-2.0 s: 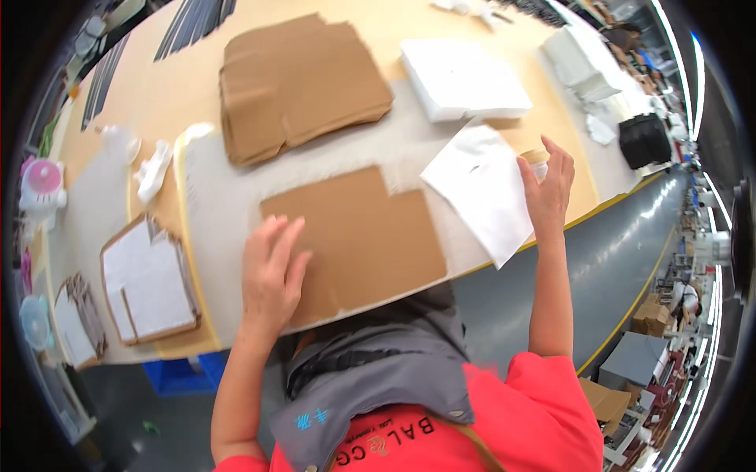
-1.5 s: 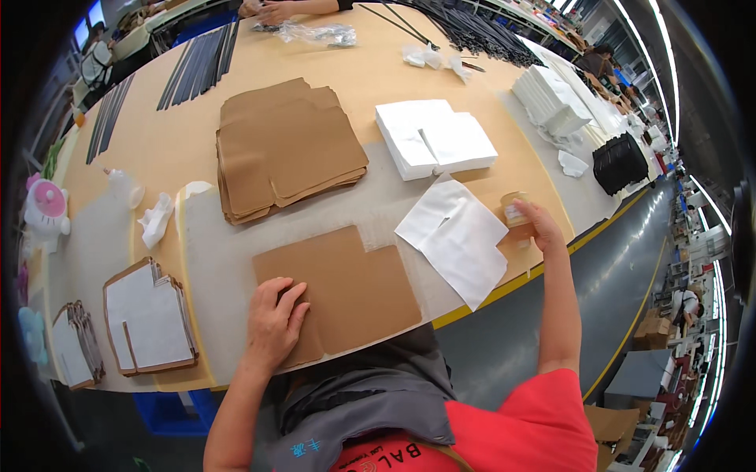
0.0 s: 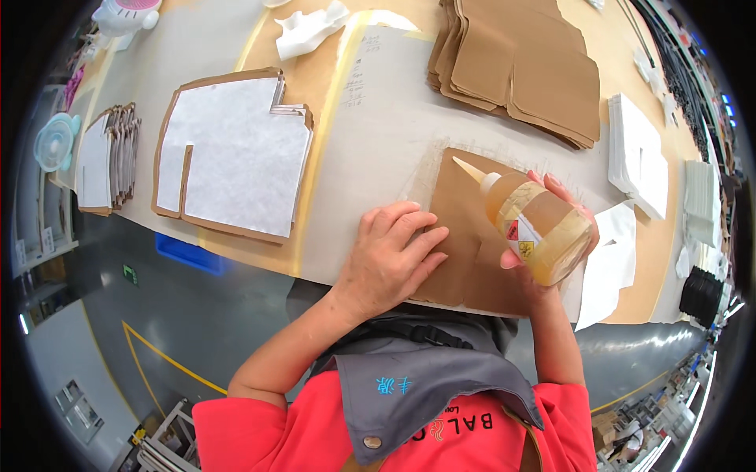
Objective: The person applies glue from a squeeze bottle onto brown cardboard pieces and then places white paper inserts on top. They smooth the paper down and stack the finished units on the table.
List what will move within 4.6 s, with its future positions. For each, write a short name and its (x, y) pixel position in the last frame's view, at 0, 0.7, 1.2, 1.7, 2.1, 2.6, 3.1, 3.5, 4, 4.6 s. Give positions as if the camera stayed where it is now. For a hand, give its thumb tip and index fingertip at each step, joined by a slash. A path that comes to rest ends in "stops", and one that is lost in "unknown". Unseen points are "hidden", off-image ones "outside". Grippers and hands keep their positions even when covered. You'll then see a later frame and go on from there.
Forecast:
amber glue squeeze bottle: (535, 227) (542, 252) (575, 268) (605, 272) (605, 288) (609, 305) (609, 323) (595, 350) (586, 362) (560, 346)
left hand: (434, 257)/(442, 232) (433, 257)/(442, 233) (429, 257)/(438, 232) (424, 256)/(434, 232) (424, 253)/(433, 230) (420, 250)/(431, 229) (420, 244)/(430, 224) (421, 240)/(431, 221) unknown
right hand: (482, 267)/(571, 201) (493, 285)/(574, 243) (528, 297)/(605, 263) (574, 290)/(628, 266) (581, 307)/(629, 278) (579, 318)/(633, 299) (593, 336)/(630, 314) (580, 367)/(616, 339) (578, 376)/(604, 352) (564, 362)/(574, 327)

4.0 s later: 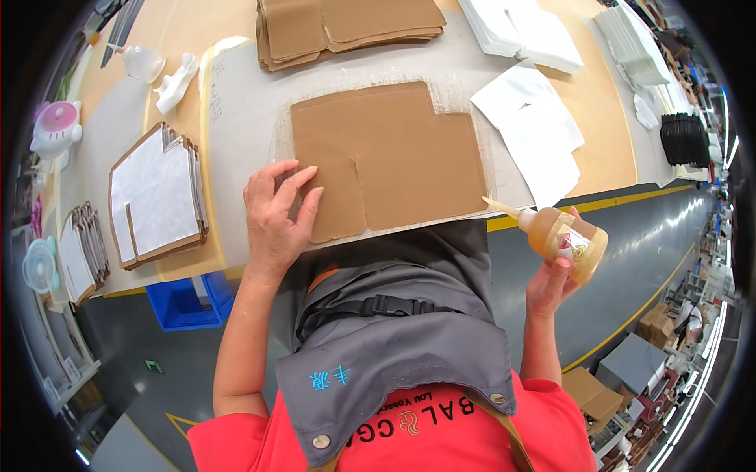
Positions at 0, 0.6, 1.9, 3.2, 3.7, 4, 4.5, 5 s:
amber glue squeeze bottle: (566, 241) (522, 235) (450, 184) (505, 244) (471, 145) (466, 149) (474, 191) (440, 206)
right hand: (563, 259)/(590, 225) (535, 250)/(538, 213) (415, 239)/(470, 136) (480, 294)/(528, 203) (478, 160)/(493, 108) (464, 167)/(485, 114) (475, 216)/(489, 149) (434, 240)/(450, 159)

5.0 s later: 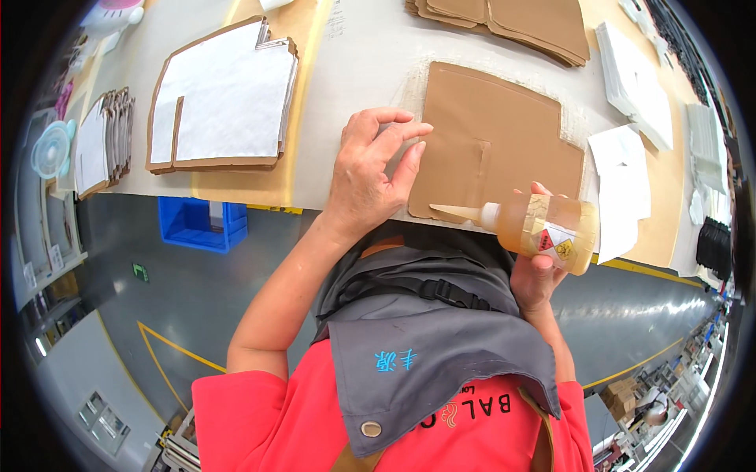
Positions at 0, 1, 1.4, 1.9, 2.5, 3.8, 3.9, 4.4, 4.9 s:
amber glue squeeze bottle: (546, 229) (556, 96) (552, 138) (539, 211) (689, 212) (668, 201) stops
white slotted paper insert: (621, 183) (621, 183) (621, 183) (621, 183) (621, 183) (633, 211) (639, 212) (591, 134) (509, 172)
left hand: (414, 147)/(425, 130) (402, 145)/(416, 124) (404, 142)/(414, 122) (405, 137)/(416, 120) (388, 137)/(401, 120) (635, 192)/(634, 181) (653, 191)/(651, 192) (584, 98)/(581, 104) (447, 151)/(455, 142)
right hand: (541, 261)/(562, 188) (564, 96)/(551, 73) (566, 142)/(560, 105) (533, 254)/(551, 164) (705, 220)/(693, 196) (660, 202)/(664, 194) (686, 225)/(690, 203) (608, 205)/(597, 185) (573, 208)/(570, 187)

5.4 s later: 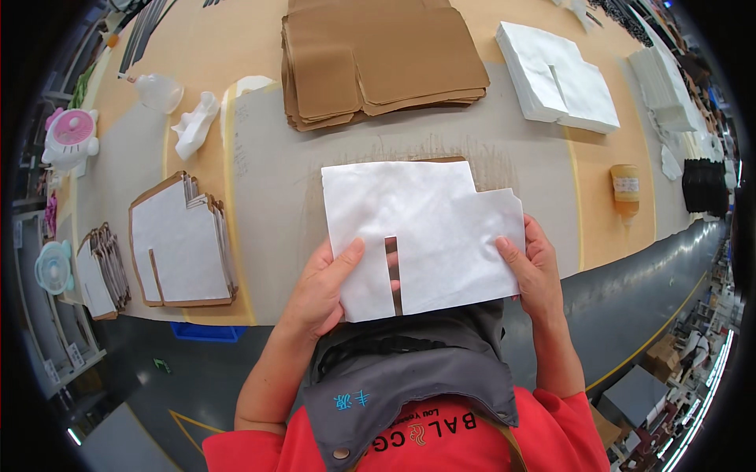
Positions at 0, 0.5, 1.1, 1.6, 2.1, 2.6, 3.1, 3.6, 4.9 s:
left hand: (359, 239)/(374, 223) (362, 236)/(378, 223) (363, 235)/(377, 220) (365, 239)/(366, 215) (358, 241)/(324, 194) (363, 248)/(342, 204) (366, 250)/(342, 203) (363, 270)/(338, 213) (416, 263)/(434, 229)
right hand: (500, 237)/(499, 218) (499, 235)/(498, 215) (498, 237)/(499, 217) (499, 237)/(498, 217) (501, 237)/(500, 215) (502, 233)/(503, 212) (503, 232)/(502, 212) (502, 229)/(503, 209) (505, 250)/(522, 214)

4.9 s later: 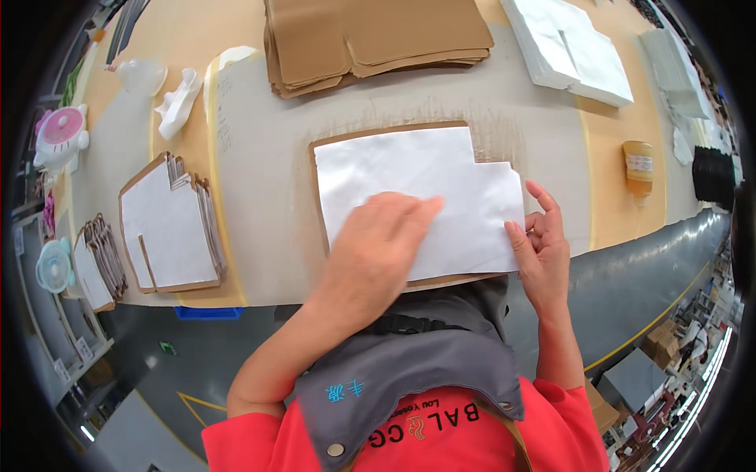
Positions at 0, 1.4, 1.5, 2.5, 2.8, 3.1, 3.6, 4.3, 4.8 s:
white slotted paper insert: (419, 201) (417, 194) (417, 194) (417, 194) (417, 194) (417, 194) (416, 196) (395, 184) (401, 187)
left hand: (413, 238)/(433, 200) (324, 287)/(355, 271) (326, 287)/(357, 272) (388, 225)/(362, 168) (321, 212)/(280, 170) (343, 210)/(323, 163) (323, 205)/(307, 165) (323, 169)/(342, 152) (322, 167)/(345, 158)
right hand: (511, 224)/(529, 186) (436, 288)/(427, 265) (438, 287)/(429, 264) (454, 219)/(494, 151) (447, 202)/(475, 136) (360, 150)/(361, 139) (361, 142)/(363, 139) (388, 163)/(373, 157) (414, 166)/(408, 161)

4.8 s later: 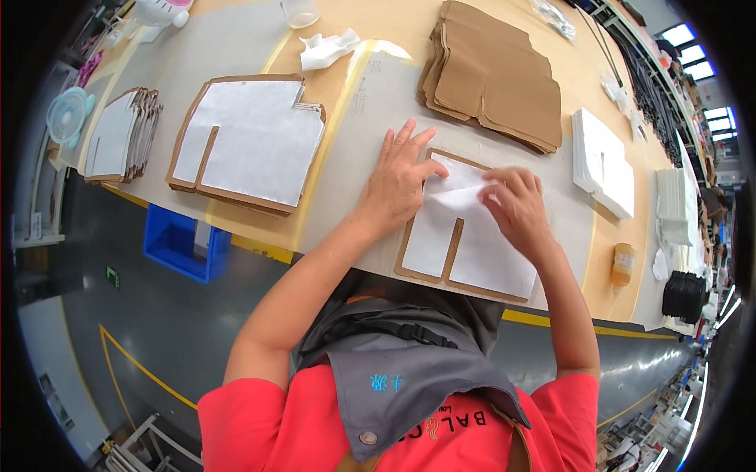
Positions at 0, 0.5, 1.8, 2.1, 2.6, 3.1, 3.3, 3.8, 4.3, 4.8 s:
brown notched cardboard piece: (472, 225) (472, 225) (472, 225) (475, 224) (491, 227) (253, 155) (230, 130) (245, 120) stops
white slotted paper insert: (472, 212) (549, 353) (591, 241) stops
white slotted paper insert: (461, 175) (461, 175) (461, 175) (476, 225) (493, 230) (248, 156) (228, 130) (245, 115) stops
brown notched cardboard piece: (496, 80) (496, 80) (496, 80) (496, 80) (496, 80) (496, 80) (496, 80) (501, 72) (503, 72) (513, 70)
left hand: (419, 171)/(439, 173) (402, 167)/(431, 167) (495, 361)/(522, 339) (493, 362)/(521, 339) (415, 218)/(401, 172) (205, 157)/(202, 118) (183, 136)/(178, 111) (255, 130)/(250, 105) (331, 116)/(333, 92) (490, 36)/(482, 54)
right hand: (487, 202)/(487, 196) (615, 382)/(617, 374) (527, 191)/(527, 177) (514, 184)/(524, 185) (545, 243)/(550, 236) (353, 120)/(387, 124) (290, 95)/(307, 99) (461, 107)/(464, 107) (465, 106)/(467, 104) (498, 106)/(503, 103)

